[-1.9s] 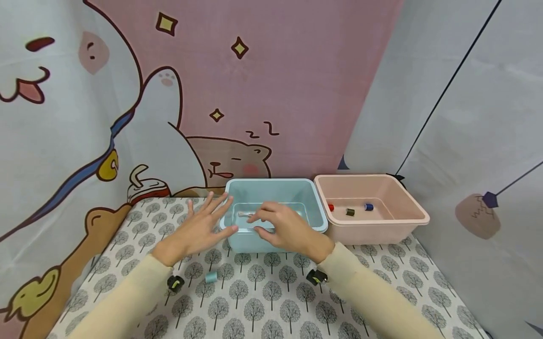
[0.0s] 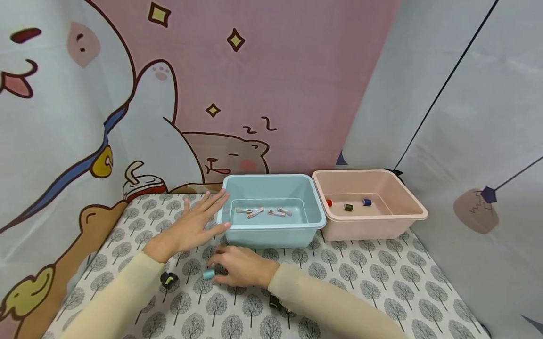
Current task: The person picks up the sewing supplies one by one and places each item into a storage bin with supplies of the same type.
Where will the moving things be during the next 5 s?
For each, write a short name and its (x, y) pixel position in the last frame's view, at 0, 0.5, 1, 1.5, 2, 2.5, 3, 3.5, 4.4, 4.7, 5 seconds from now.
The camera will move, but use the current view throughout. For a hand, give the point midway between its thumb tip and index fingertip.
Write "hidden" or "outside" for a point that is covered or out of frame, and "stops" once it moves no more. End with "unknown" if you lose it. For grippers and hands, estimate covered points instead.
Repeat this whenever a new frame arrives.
light blue thread spool: (209, 275) (212, 274) (219, 274) (232, 271) (250, 258) (267, 243) (277, 230) (295, 214) (323, 190) (330, 185) (334, 179)
right hand: (215, 276) (217, 277) (224, 276) (236, 273) (254, 261) (272, 245) (282, 233) (300, 216) (329, 189) (337, 185) (340, 181)

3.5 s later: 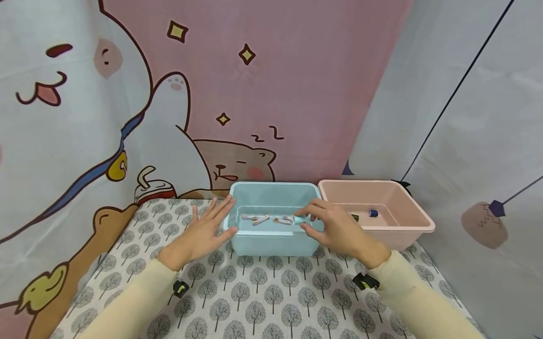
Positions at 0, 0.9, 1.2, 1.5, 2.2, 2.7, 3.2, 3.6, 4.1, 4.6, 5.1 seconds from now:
light blue thread spool: (300, 220) (328, 197) (335, 192) (339, 187) (345, 183) (348, 181) (352, 182) (353, 183) (354, 197) (344, 215) (344, 215)
right hand: (304, 222) (334, 197) (342, 193) (345, 190) (350, 185) (353, 184) (357, 185) (359, 185) (362, 188) (362, 187) (357, 184)

